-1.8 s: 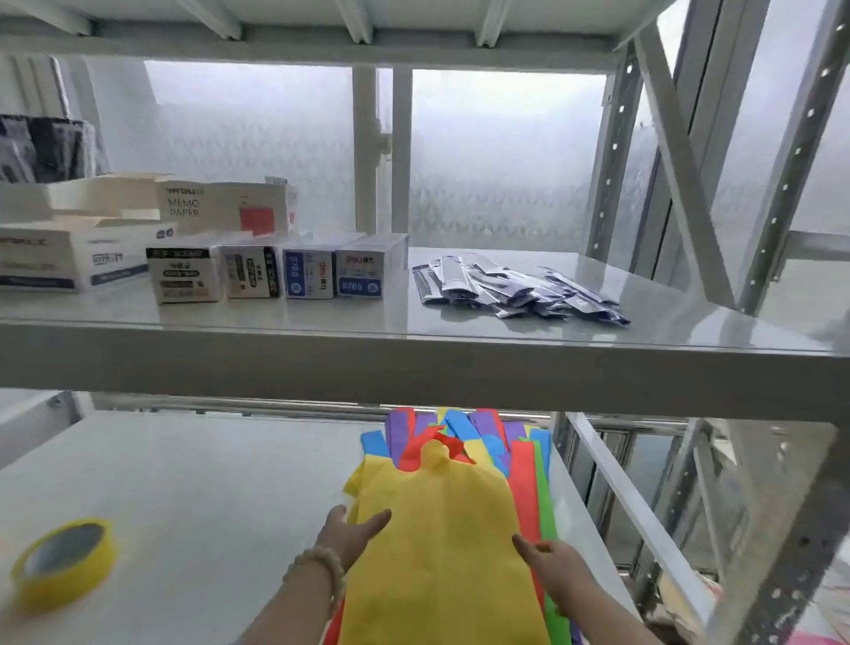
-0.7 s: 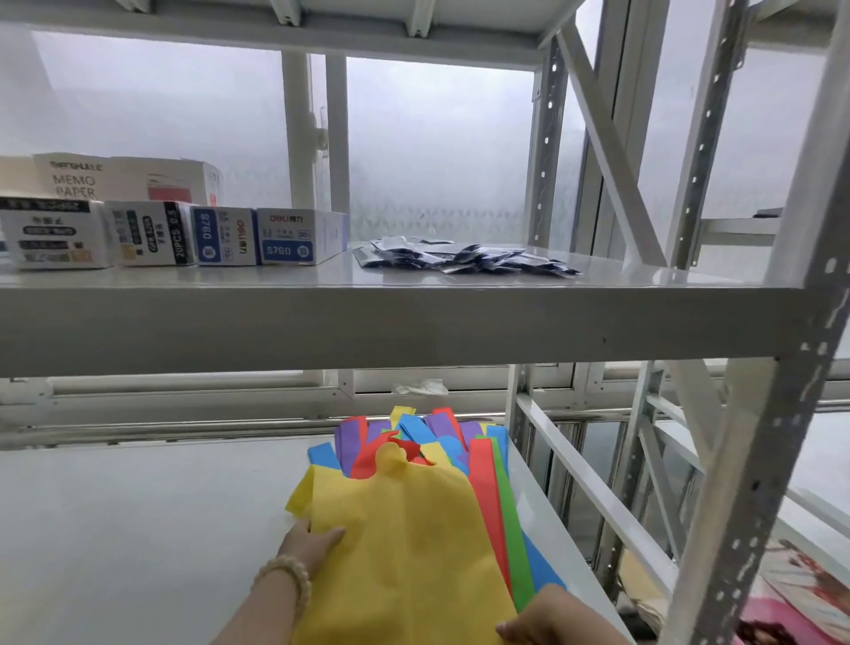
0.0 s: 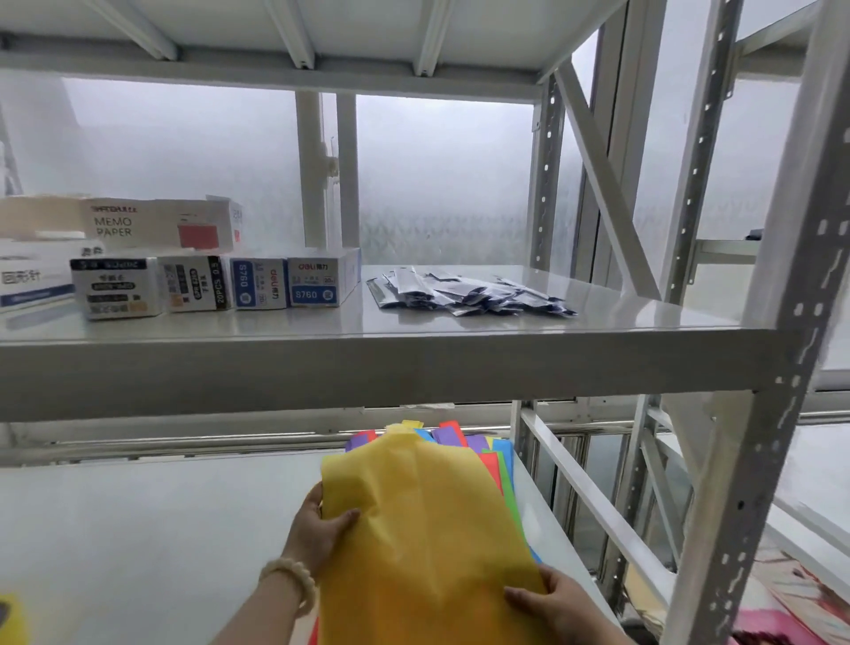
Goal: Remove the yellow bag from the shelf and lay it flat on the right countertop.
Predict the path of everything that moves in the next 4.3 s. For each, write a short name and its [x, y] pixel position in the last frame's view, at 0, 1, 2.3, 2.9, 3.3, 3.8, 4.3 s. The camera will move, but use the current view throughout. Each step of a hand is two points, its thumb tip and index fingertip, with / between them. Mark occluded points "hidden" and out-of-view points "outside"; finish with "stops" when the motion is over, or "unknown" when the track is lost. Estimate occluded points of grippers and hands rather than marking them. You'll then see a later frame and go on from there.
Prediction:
yellow fabric bag: [422, 552] [420, 617] outside outside outside outside outside
left hand: [360, 511]/[342, 491] [294, 516]/[251, 469] outside outside outside outside outside
right hand: [511, 630]/[497, 598] [536, 623]/[521, 553] outside outside outside outside outside

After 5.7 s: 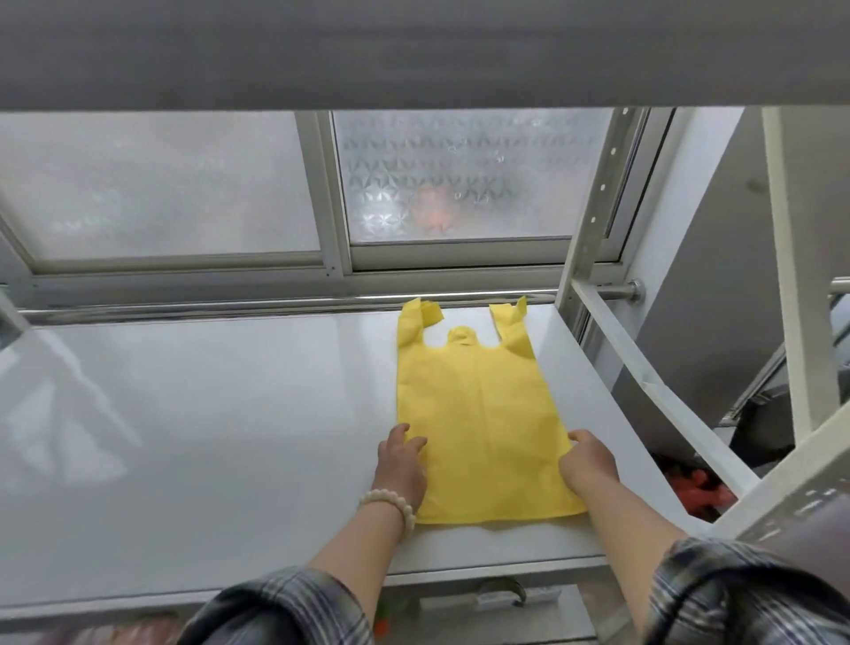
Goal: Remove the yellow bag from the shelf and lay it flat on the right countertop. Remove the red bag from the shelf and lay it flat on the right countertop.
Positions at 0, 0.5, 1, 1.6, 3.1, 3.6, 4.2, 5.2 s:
yellow fabric bag: [481, 423] [493, 419] [531, 422] [547, 419] [366, 369] hidden hidden hidden
left hand: [413, 453]/[421, 430] [447, 453]/[443, 432] [481, 452]/[474, 429] [504, 454]/[460, 419] outside outside outside outside
right hand: [579, 457]/[571, 436] [587, 451]/[591, 433] [624, 450]/[625, 432] [599, 444]/[616, 424] outside/[40, 451] outside outside outside

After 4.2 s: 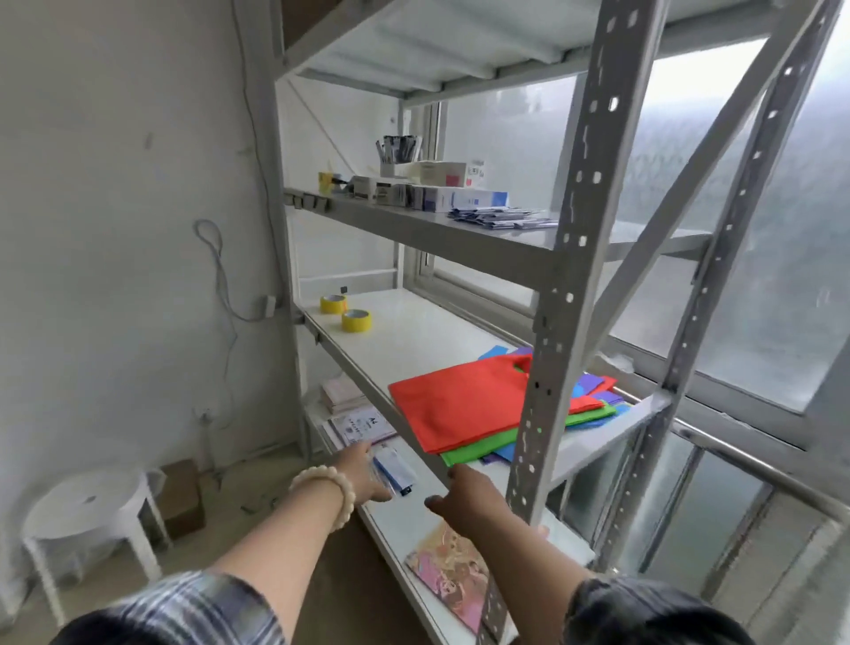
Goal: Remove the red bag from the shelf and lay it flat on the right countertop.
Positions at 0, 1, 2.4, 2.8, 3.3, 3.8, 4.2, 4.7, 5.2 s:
red fabric bag: [471, 398] [471, 398] [473, 402] [498, 410] [480, 404] [472, 371] [463, 373] [425, 399] [396, 448]
left hand: [392, 496]/[369, 450] [417, 385]/[404, 373] [428, 389]/[433, 387] [438, 388]/[453, 391] [434, 398]/[440, 398] [425, 372]/[435, 369] [407, 380]/[430, 372] [364, 411]/[386, 383] [330, 462]/[375, 430]
right hand: [428, 498]/[450, 475] [499, 402]/[520, 416] [528, 386]/[540, 394] [558, 395]/[571, 405] [542, 375]/[556, 389] [539, 327]/[548, 333] [530, 319]/[542, 319] [487, 340]/[508, 336] [460, 372]/[479, 366]

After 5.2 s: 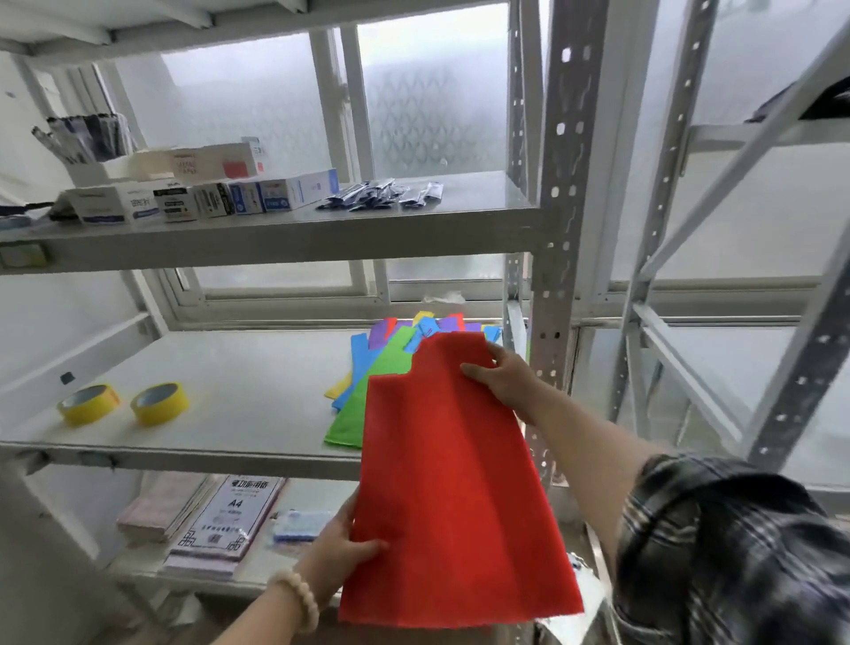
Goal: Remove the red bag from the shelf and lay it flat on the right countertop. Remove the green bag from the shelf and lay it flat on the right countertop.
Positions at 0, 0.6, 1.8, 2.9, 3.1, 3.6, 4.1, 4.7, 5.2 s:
red fabric bag: [449, 485] [829, 568] outside outside outside outside outside outside outside
left hand: [389, 567]/[382, 492] [699, 617]/[663, 524] outside outside outside outside outside outside outside
right hand: [460, 368]/[462, 353] [826, 428]/[811, 404] outside outside outside outside outside outside outside

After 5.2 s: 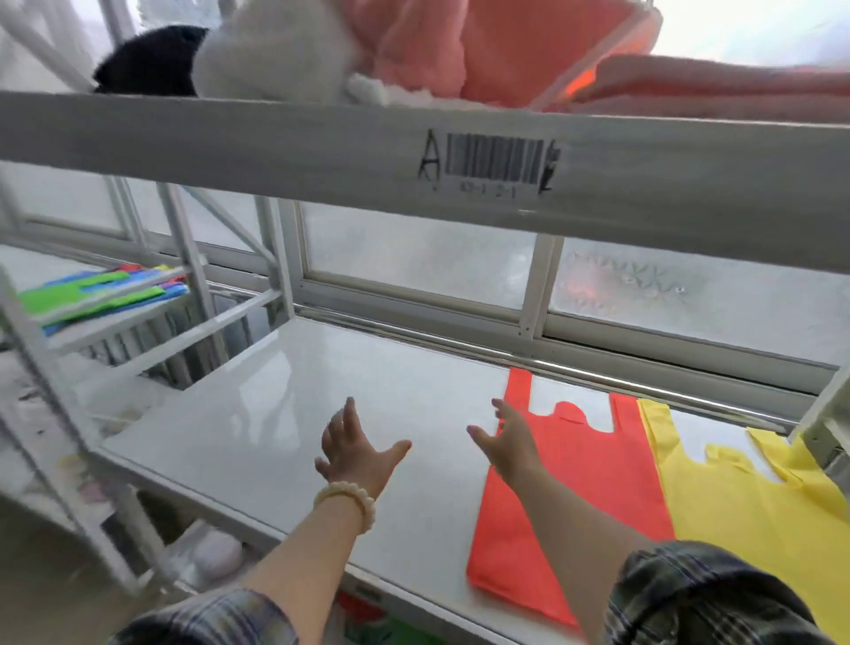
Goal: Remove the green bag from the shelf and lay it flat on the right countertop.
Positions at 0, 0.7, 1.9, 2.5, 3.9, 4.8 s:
green fabric bag: [64, 297] [64, 297] [64, 297] [64, 297] [30, 352] [22, 342]
left hand: [407, 436]/[345, 395] outside outside outside [5, 295]/[6, 306] outside/[12, 283]
right hand: [468, 431]/[492, 405] outside outside [19, 307]/[64, 313] [17, 341]/[37, 345] outside/[31, 333]

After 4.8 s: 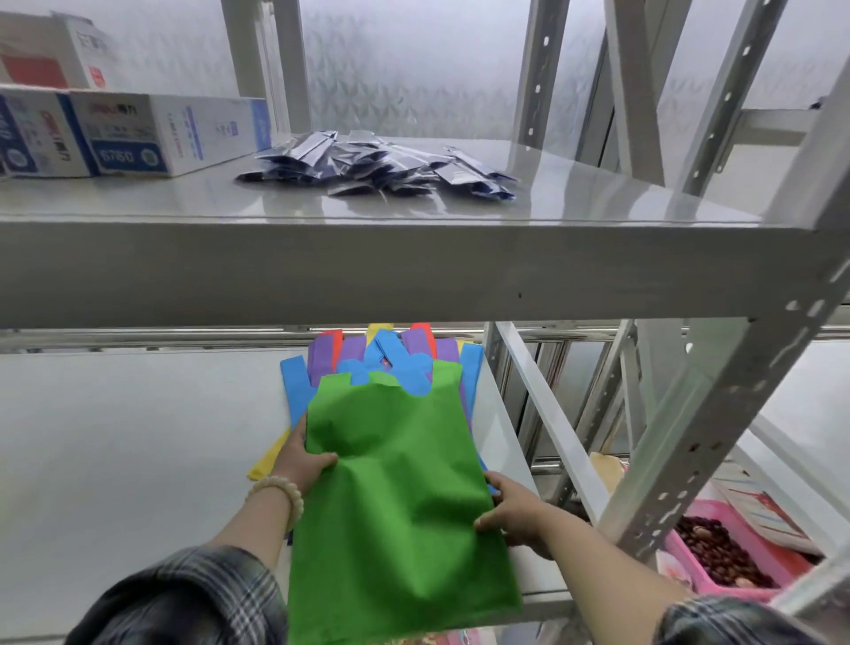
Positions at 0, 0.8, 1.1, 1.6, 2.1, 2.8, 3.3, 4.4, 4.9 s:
green fabric bag: [396, 499] [389, 523] [392, 537] outside outside outside outside outside outside
left hand: [336, 461]/[317, 414] [343, 487]/[326, 446] [341, 492]/[321, 436] [322, 593]/[287, 527] outside/[421, 639] outside outside outside outside
right hand: [483, 530]/[467, 478] [474, 551]/[452, 510] [480, 563]/[456, 511] [512, 619]/[463, 555] outside unknown

